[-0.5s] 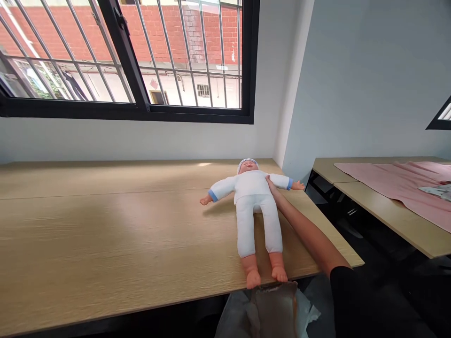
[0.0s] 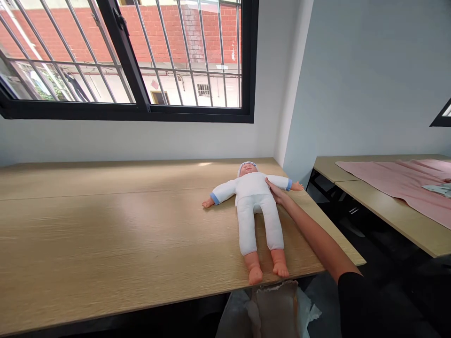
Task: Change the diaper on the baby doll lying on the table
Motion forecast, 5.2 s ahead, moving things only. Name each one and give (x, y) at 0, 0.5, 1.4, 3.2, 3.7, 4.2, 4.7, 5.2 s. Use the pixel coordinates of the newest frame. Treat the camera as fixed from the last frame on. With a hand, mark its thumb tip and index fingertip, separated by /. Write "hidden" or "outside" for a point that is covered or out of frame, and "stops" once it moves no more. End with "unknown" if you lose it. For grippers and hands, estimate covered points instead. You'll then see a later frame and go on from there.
right hand: (264, 177)/(259, 182) (270, 197)/(270, 197) (273, 197)/(270, 197) unknown

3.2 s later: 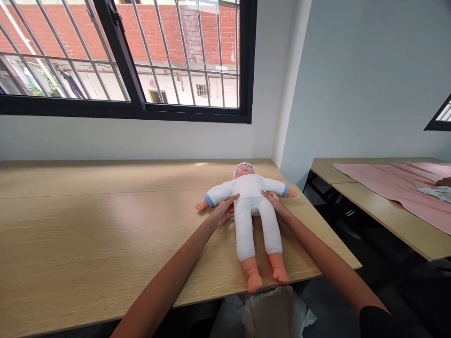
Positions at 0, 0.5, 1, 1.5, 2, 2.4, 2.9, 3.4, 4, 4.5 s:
left hand: (239, 195)/(242, 200) (239, 195)/(242, 200) (229, 194)/(228, 201) (219, 206)/(223, 203) (223, 203)/(226, 209) (225, 201)/(227, 204) (217, 206)/(223, 205) (220, 199)/(221, 205) (219, 199)/(218, 192) (217, 198)/(215, 192)

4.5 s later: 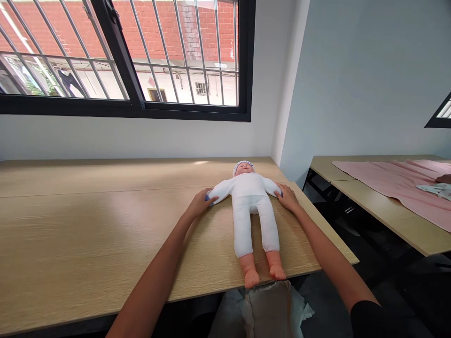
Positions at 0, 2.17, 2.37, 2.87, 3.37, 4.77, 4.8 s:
left hand: (217, 196)/(214, 190) (214, 199)/(211, 197) (213, 200)/(208, 197) (203, 202)/(193, 198) (203, 202)/(198, 201) stops

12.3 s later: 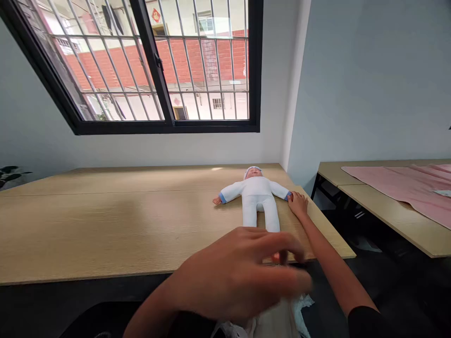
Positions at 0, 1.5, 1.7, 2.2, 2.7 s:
baby doll in white onesie: (258, 197) (258, 193) (257, 194) (255, 194) (253, 187)
white diaper with orange print: (275, 321) hidden (277, 257) (307, 248) (332, 175)
left hand: (285, 284)/(299, 284) (251, 225)/(257, 227) (254, 225)/(265, 229) (243, 222)/(265, 219) (245, 200)/(263, 203)

